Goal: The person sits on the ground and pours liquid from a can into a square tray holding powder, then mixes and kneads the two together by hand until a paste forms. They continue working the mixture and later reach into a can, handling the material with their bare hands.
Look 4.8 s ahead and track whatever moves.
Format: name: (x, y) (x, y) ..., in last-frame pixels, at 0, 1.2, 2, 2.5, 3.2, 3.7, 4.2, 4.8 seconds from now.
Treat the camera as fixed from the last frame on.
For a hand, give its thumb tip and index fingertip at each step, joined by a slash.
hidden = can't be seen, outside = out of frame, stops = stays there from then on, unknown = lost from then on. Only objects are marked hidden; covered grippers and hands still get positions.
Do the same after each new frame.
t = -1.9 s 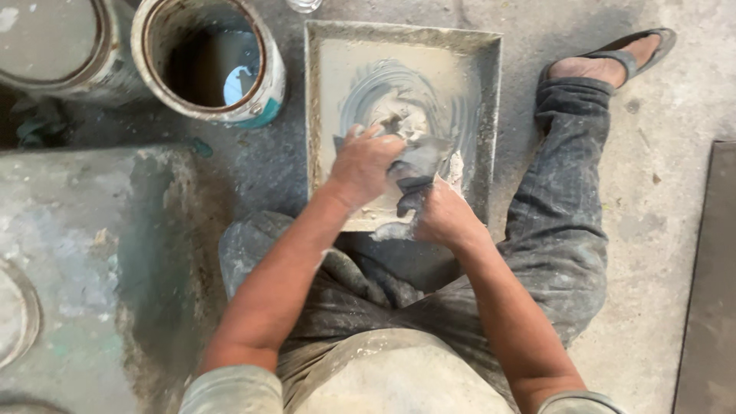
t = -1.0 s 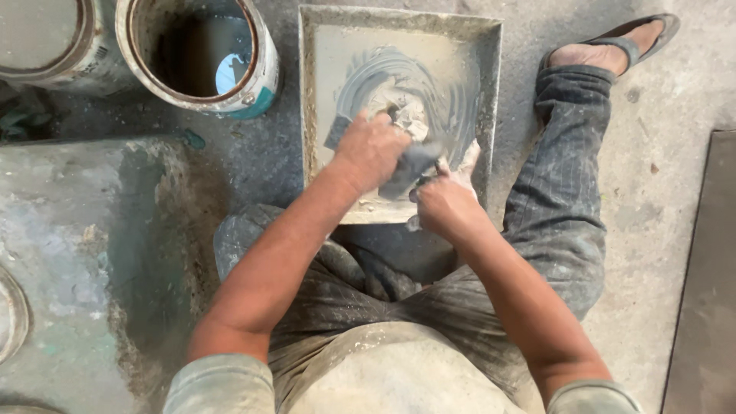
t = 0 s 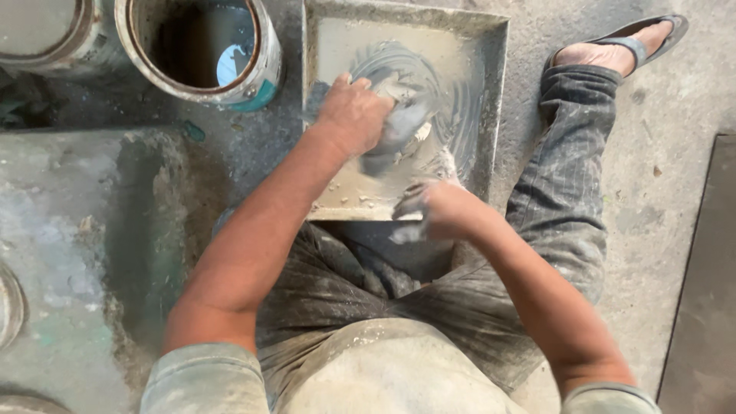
wide metal putty scraper: (389, 129) (394, 141) (392, 136) (403, 151) (405, 170) (396, 153) stops
left hand: (379, 125)/(382, 119) (391, 138)/(381, 143) (392, 142)/(368, 126) (391, 147)/(385, 142) (406, 149)/(399, 143) (394, 162)/(376, 156) (401, 147)/(379, 145) (398, 157)/(377, 150)
right hand: (414, 226)/(393, 213) (426, 216)/(427, 214) (434, 129)/(444, 106) (438, 135)/(469, 94) (463, 129)/(442, 76) (427, 141)/(475, 68) (446, 116)/(506, 81) (435, 133)/(468, 110)

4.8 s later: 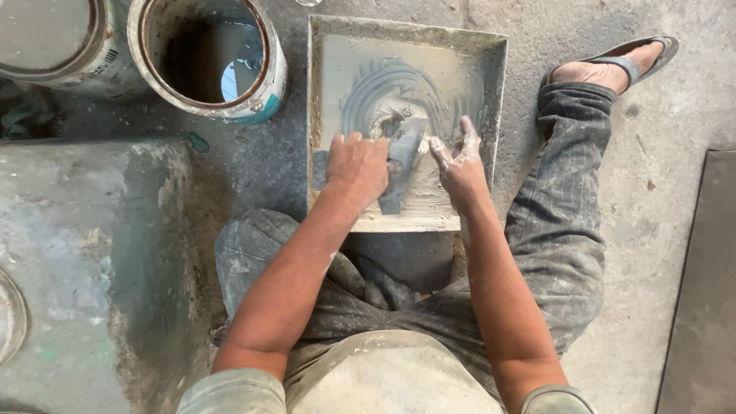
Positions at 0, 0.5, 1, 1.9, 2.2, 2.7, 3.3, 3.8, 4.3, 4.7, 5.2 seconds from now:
wide metal putty scraper: (397, 164) (400, 164) (402, 166) (420, 172) (418, 157) (451, 196) (413, 186) (420, 180) (407, 176) (429, 195) (405, 164)
left hand: (399, 169)/(378, 162) (388, 166)/(381, 160) (388, 166)/(385, 165) (408, 171)/(411, 170) (407, 161)/(408, 153) (435, 200)/(439, 196) (416, 179)/(395, 175) (411, 176)/(404, 172) (401, 173)/(386, 175) (411, 192)/(411, 189) (398, 159)/(392, 159)
right hand: (436, 146)/(468, 124) (445, 138)/(475, 119) (449, 142)/(461, 132) (483, 178)/(401, 197) (462, 194)/(402, 248) (521, 205)/(443, 170) (557, 191)/(487, 145) (424, 216)/(467, 143) (405, 259)/(449, 169) (537, 146)/(468, 127) (462, 194)/(433, 153)

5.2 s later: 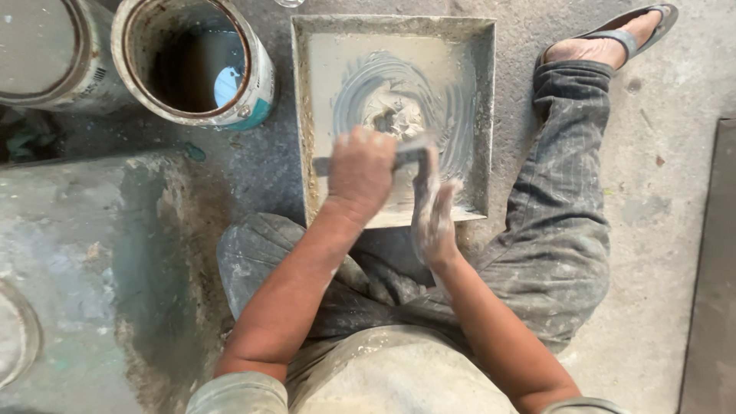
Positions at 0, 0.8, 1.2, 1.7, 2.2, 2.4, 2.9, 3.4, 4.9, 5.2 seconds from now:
wide metal putty scraper: (400, 158) (406, 182) (394, 177) (390, 197) (379, 168) (377, 158) (381, 196) (254, 250) outside outside
open blue and white paint can: (195, 62) (195, 62) (195, 62) (195, 62) (195, 62) (195, 62) (195, 62) (195, 62) (255, 107) (261, 155)
left hand: (393, 153)/(387, 154) (417, 214)/(422, 190) (399, 193)/(413, 188) (404, 207)/(413, 207) (358, 201)/(351, 147) (366, 193)/(348, 144) (361, 216)/(350, 175) (268, 293)/(212, 232) (218, 96)/(213, 69) (243, 124)/(246, 112)
right hand: (457, 183)/(427, 144) (566, 186)/(518, 141) (456, 188)/(439, 154) (449, 167)/(392, 149) (461, 176)/(429, 153) (441, 216)/(401, 199) (435, 171)/(386, 170) (422, 137)/(412, 124) (448, 124)/(449, 121) (407, 135)/(410, 123)

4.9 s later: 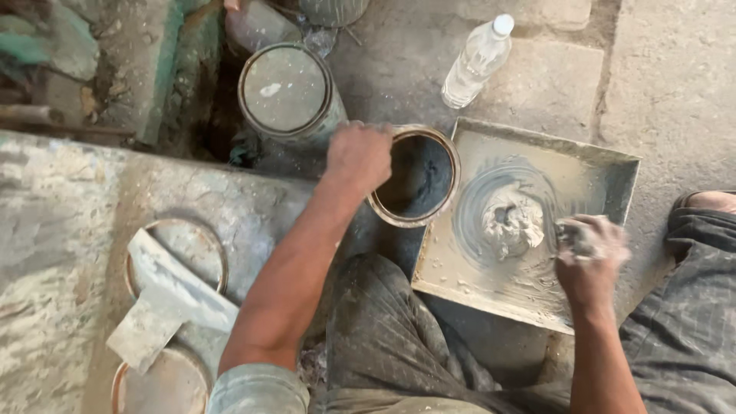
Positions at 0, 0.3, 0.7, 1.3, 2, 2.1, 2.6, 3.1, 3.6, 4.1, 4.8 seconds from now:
open blue and white paint can: (408, 175) (400, 211) (390, 208) (390, 215) (392, 217) (389, 215) (378, 222) (385, 223) (392, 218) stops
left hand: (378, 158)/(382, 138) (390, 184)/(394, 175) (402, 180)/(404, 163) (404, 215)/(405, 192) (407, 218)/(407, 197) (403, 213)/(398, 189) (378, 222)/(379, 197) (407, 235)/(409, 209) (415, 209)/(415, 194) (415, 209)/(414, 193) (422, 234)/(426, 209)
right hand: (566, 234)/(568, 232) (521, 232)/(527, 222) (371, 221)/(368, 210) (353, 220)/(352, 202) (358, 233)/(360, 216) (368, 216)/(366, 203) (337, 210)/(338, 192) (349, 224)/(350, 208) (377, 213)/(378, 199) (374, 176)/(363, 170) (372, 227)/(369, 205)

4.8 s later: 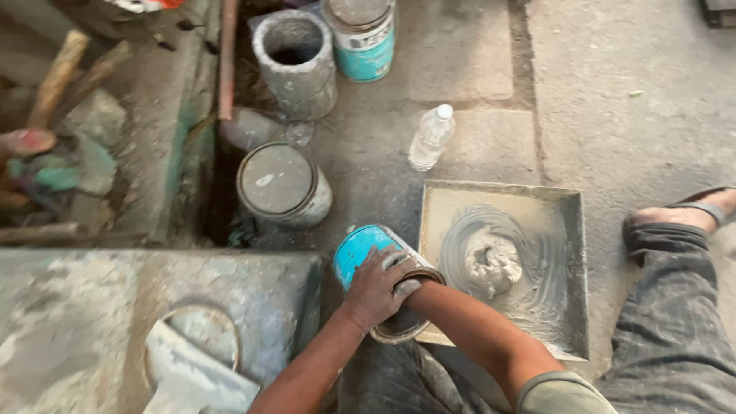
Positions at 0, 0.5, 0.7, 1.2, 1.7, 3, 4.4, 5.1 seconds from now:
left hand: (414, 285)/(413, 262) (389, 234)/(392, 230) (378, 222)/(389, 223) (407, 272)/(408, 255) (407, 276)/(407, 257) (400, 284)/(397, 267) (398, 250)/(398, 241) (402, 258)/(402, 246)
right hand: (367, 287)/(361, 266) (376, 286)/(373, 274) (387, 279)/(391, 281) (384, 243)/(372, 228) (416, 272)/(416, 249) (353, 294)/(344, 278) (519, 245)/(522, 228) (389, 236)/(376, 222)

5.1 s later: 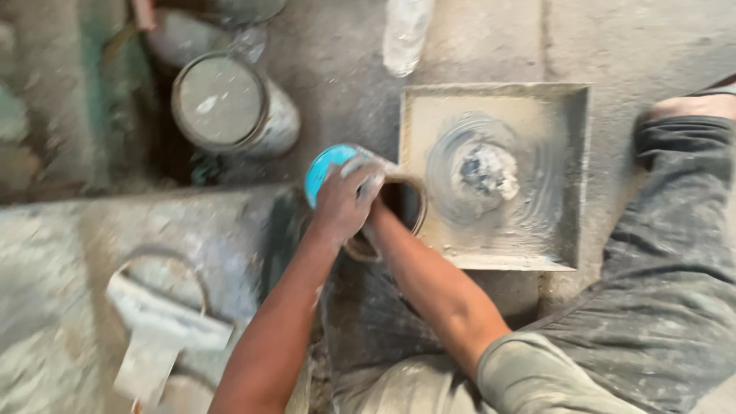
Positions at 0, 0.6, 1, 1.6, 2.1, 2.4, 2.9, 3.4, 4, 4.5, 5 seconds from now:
left hand: (381, 182)/(381, 169) (389, 209)/(392, 191) (395, 210)/(398, 195) (390, 182)/(390, 169) (377, 193)/(378, 177) (383, 191)/(384, 176) (395, 203)/(396, 189) (396, 199)/(397, 185) (386, 203)/(387, 188) (390, 189)/(391, 176) (384, 193)/(383, 178)
right hand: (370, 158)/(354, 143) (393, 213)/(398, 189) (339, 212)/(337, 189) (350, 177)/(345, 158) (342, 208)/(338, 181) (341, 202)/(339, 177) (326, 178)/(323, 161) (331, 199)/(335, 181) (354, 173)/(340, 160) (347, 190)/(337, 168) (357, 184)/(344, 168)

